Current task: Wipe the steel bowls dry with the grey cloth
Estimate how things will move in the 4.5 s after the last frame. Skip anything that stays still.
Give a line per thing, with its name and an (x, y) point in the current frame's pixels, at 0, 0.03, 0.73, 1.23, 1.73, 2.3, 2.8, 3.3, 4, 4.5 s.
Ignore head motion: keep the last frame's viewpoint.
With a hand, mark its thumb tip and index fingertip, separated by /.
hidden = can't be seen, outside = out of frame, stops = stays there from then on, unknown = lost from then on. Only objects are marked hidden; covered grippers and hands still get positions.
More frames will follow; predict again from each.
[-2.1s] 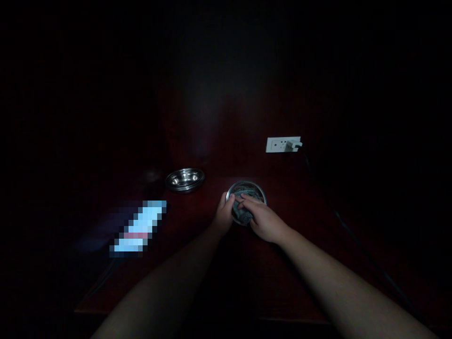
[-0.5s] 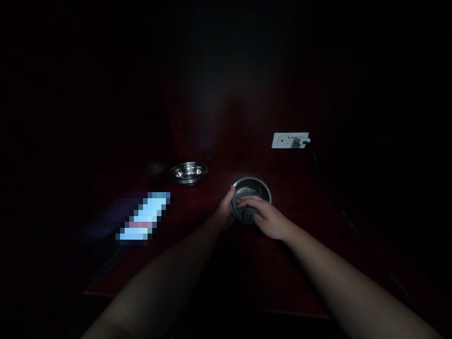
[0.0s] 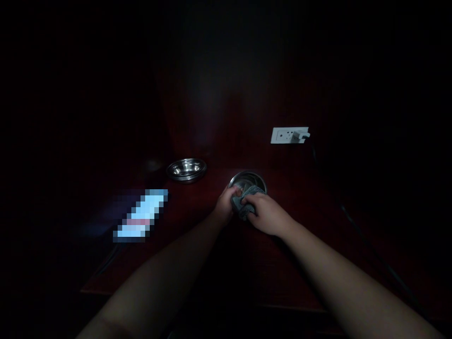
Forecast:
grey cloth: (246, 202) (245, 202) (248, 196) (245, 204) (245, 202) (244, 202) (247, 202) (253, 196) (244, 207) (244, 207)
left hand: (236, 186)/(241, 187) (235, 185)/(241, 187) (228, 181)/(236, 182) (228, 180)/(235, 181) (226, 179)/(235, 182) (226, 177)/(249, 181) (227, 178)/(240, 184) (231, 180)/(247, 185) (231, 181)/(250, 184) (229, 180)/(251, 182)
right hand: (250, 213)/(242, 206) (250, 213)/(242, 206) (244, 202)/(242, 205) (244, 206)/(235, 205) (244, 215)/(238, 199) (241, 218)/(234, 199) (243, 221)/(235, 195) (243, 220)/(235, 197) (236, 226)/(235, 198) (236, 230)/(234, 195)

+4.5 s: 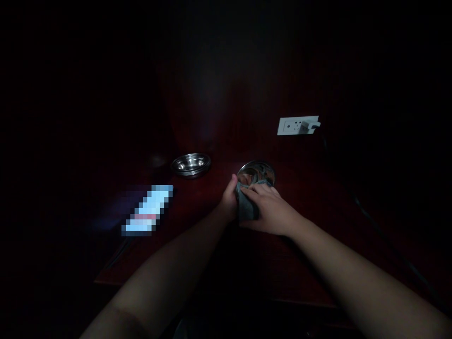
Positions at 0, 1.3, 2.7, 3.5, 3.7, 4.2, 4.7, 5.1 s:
steel bowl: (256, 181) (257, 183) (247, 186) (247, 185) (246, 185) (246, 182) (248, 182) (244, 184)
grey cloth: (250, 201) (251, 195) (240, 197) (243, 197) (243, 197) (244, 196) (247, 198) (245, 202)
right hand: (242, 224)/(239, 189) (251, 210)/(241, 183) (245, 219)/(230, 191) (246, 216)/(232, 193) (248, 215)/(233, 194) (248, 215)/(233, 191) (249, 216)/(239, 193) (250, 219)/(235, 196)

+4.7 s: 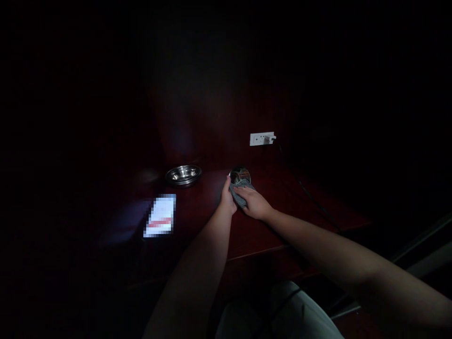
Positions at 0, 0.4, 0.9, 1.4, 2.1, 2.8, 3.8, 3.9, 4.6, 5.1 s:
steel bowl: (240, 181) (238, 183) (240, 185) (245, 188) (246, 191) (242, 181) stops
grey cloth: (240, 194) (240, 197) (241, 194) (242, 198) (245, 205) (237, 186) (242, 188) (240, 188) stops
left hand: (229, 177)/(243, 179) (225, 179)/(240, 179) (224, 179)/(240, 178) (228, 182)/(247, 183) (229, 188)/(245, 189) (228, 177)/(241, 177) (227, 176)/(239, 178) (227, 176)/(239, 176) (226, 174)/(242, 174) (224, 174)/(242, 174)
right hand: (244, 207)/(233, 191) (245, 209)/(231, 194) (242, 205)/(236, 191) (244, 214)/(235, 196) (248, 220)/(237, 202) (241, 196)/(236, 190) (249, 198)/(236, 189) (243, 197)/(233, 188) stops

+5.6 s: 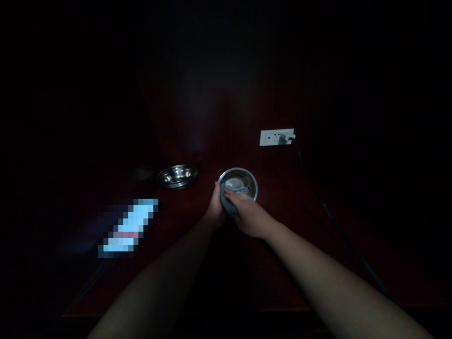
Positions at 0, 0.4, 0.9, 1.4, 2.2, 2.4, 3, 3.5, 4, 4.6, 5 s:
steel bowl: (238, 189) (239, 190) (238, 190) (238, 190) (237, 190) (236, 190) (238, 189) (238, 189) (242, 181) (236, 190) (243, 194)
left hand: (217, 181)/(240, 182) (217, 182)/(236, 185) (217, 182)/(239, 182) (218, 182)/(240, 183) (229, 192)/(232, 194) (226, 185)/(237, 186) (221, 182)/(239, 183) (220, 181)/(237, 182) (228, 186)/(237, 184) (217, 182)/(236, 182) (225, 184)/(244, 186)
right hand: (238, 215)/(222, 194) (236, 213)/(223, 193) (239, 212)/(225, 198) (238, 214)/(223, 198) (238, 215)/(223, 200) (240, 214)/(223, 200) (240, 214)/(227, 203) (236, 215)/(220, 195) (240, 204)/(226, 191) (241, 214)/(226, 206) (248, 220)/(232, 207)

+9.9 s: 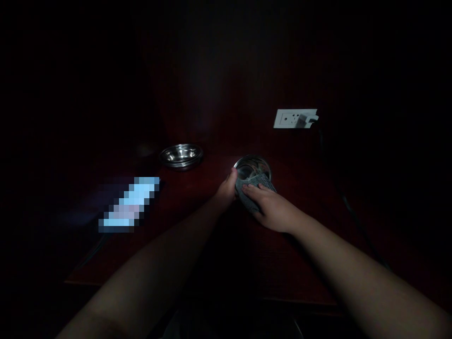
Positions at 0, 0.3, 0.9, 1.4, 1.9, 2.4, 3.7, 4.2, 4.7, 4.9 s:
left hand: (233, 166)/(244, 172) (233, 167)/(244, 172) (240, 170)/(247, 171) (237, 169)/(256, 179) (240, 169)/(253, 174) (236, 168)/(247, 172) (238, 168)/(248, 178) stops

